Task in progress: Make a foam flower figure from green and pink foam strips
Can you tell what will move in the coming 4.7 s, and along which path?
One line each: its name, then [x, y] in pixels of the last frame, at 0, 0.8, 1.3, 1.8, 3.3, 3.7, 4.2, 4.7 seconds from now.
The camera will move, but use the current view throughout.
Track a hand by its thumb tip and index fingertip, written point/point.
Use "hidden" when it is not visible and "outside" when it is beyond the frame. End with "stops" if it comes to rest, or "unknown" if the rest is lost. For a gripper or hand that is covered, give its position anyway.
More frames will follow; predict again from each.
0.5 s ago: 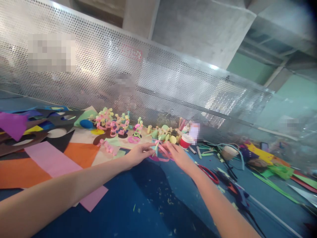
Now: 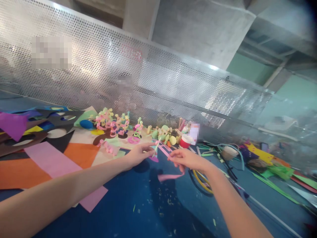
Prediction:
green foam stem on round magenta base: [156, 150] [157, 153] [157, 152] [157, 153] [155, 154] stops
long narrow pink foam strip: [177, 167] [176, 170] [173, 172] [174, 170] [163, 153] [161, 153] stops
left hand: [155, 152]/[157, 145] [156, 155]/[159, 147] [156, 154]/[159, 145] [157, 156]/[159, 147] [157, 158]/[157, 153] [156, 157]/[155, 152] [155, 159]/[155, 152] [156, 161]/[156, 155]
right hand: [169, 159]/[168, 160] [160, 152]/[158, 153] [159, 151]/[158, 148] [159, 151]/[159, 150] [158, 154]/[157, 154] stops

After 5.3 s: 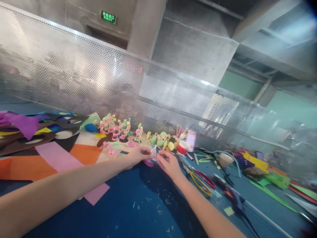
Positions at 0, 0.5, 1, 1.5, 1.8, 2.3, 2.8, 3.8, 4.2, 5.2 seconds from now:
green foam stem on round magenta base: [152, 154] [152, 157] [153, 156] [154, 156] [154, 156] [153, 155] [153, 154] [154, 157] [154, 160] [155, 154]
long narrow pink foam strip: [158, 158] [160, 167] [159, 170] [161, 165] [161, 163] [159, 159] [159, 156] stops
left hand: [154, 158]/[153, 157] [155, 159]/[156, 155] [155, 159]/[156, 152] [155, 159]/[156, 156] [155, 158]/[155, 157] [155, 157]/[154, 155] [155, 156]/[155, 155] [155, 157]/[155, 153] [156, 153]/[154, 152] [155, 157]/[154, 148]

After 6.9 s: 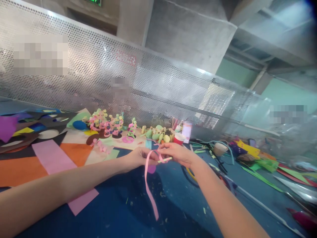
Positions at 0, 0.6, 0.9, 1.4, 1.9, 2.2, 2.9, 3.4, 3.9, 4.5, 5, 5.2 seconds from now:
green foam stem on round magenta base: [159, 162] [159, 164] [161, 180] [160, 159] [156, 145] [156, 145] [157, 146] [154, 144] stops
long narrow pink foam strip: [147, 180] [131, 182] [129, 181] [140, 165] [160, 147] [149, 141] [170, 161] [165, 163] [165, 157] [165, 157] [163, 161] [166, 160]
left hand: [157, 163]/[159, 162] [157, 164]/[160, 166] [159, 178]/[162, 181] [160, 163]/[160, 161] [155, 147]/[158, 149] [155, 147]/[157, 149] [155, 148]/[158, 150] [154, 145]/[157, 141] [154, 145]/[156, 142] [154, 145]/[156, 143] stops
right hand: [158, 150]/[159, 152] [171, 139]/[168, 140] [165, 164]/[151, 177] [162, 154]/[157, 153] [162, 152]/[159, 154] [168, 143]/[165, 153] [161, 147]/[156, 149] [157, 143]/[156, 141] [157, 142]/[160, 138] [156, 143]/[156, 143] stops

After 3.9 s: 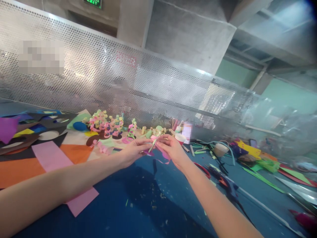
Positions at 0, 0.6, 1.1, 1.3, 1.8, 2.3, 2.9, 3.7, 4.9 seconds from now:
green foam stem on round magenta base: [154, 144] [153, 145] [152, 145] [152, 144] [153, 145] [153, 144] [151, 143] [159, 170] [154, 144]
long narrow pink foam strip: [164, 158] [165, 158] [162, 162] [166, 161] [164, 161] [166, 160] [162, 157] [160, 167] [165, 144]
left hand: [154, 146]/[156, 143] [154, 146]/[156, 144] [153, 148]/[154, 147] [153, 147]/[155, 147] [154, 147]/[155, 143] [155, 148]/[156, 142] [152, 146]/[152, 144] [161, 175]/[162, 159] [154, 149]/[157, 148]
right hand: [157, 143]/[160, 139] [156, 144]/[156, 144] [154, 145]/[154, 147] [155, 145]/[155, 145] [156, 145]/[155, 143] [155, 145]/[154, 143] [168, 155]/[160, 155] [162, 157]/[160, 155] [157, 147]/[157, 149]

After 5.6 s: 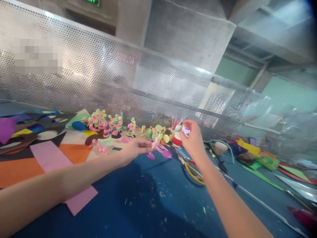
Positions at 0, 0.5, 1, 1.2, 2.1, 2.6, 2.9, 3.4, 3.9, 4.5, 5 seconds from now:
green foam stem on round magenta base: [155, 145] [156, 145] [156, 146] [156, 147] [154, 150] [151, 154] [149, 156] stops
long narrow pink foam strip: [161, 151] [163, 154] [163, 155] [164, 152] [157, 153] [155, 150] [152, 151] stops
left hand: [154, 150]/[155, 148] [155, 153]/[156, 150] [155, 154]/[156, 151] [156, 154]/[157, 149] [155, 156]/[156, 155] [146, 148]/[150, 147] [148, 150]/[150, 149] [149, 151]/[151, 152] [149, 150]/[151, 151] stops
right hand: [177, 131]/[180, 126] [159, 145]/[155, 142] [159, 148]/[155, 143] [159, 148]/[154, 142] [157, 148]/[153, 146] [154, 149]/[152, 148] [152, 150]/[150, 148] stops

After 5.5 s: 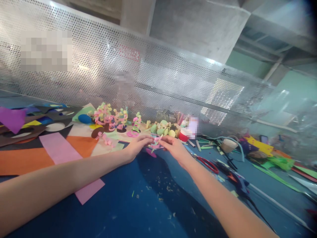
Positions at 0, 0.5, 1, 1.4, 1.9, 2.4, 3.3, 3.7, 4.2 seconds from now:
green foam stem on round magenta base: [154, 146] [155, 145] [153, 141] [156, 142] [156, 148] [157, 150] [162, 143] [159, 140] [160, 140]
long narrow pink foam strip: [158, 145] [160, 146] [169, 153] [171, 154] [155, 154] [144, 159] [168, 144] [167, 144] [165, 147]
left hand: [153, 141]/[155, 142] [158, 149]/[156, 146] [156, 146]/[155, 141] [156, 147]/[156, 141] [156, 152]/[155, 150] [157, 153]/[158, 149] [159, 152]/[157, 144] [158, 149]/[159, 144] [158, 149]/[160, 146]
right hand: [158, 141]/[158, 140] [160, 139]/[158, 138] [166, 153]/[165, 149] [174, 154]/[166, 156] [162, 154]/[156, 156] [157, 150]/[159, 153] [163, 146]/[163, 146] [162, 145]/[164, 145] [172, 134]/[174, 130]

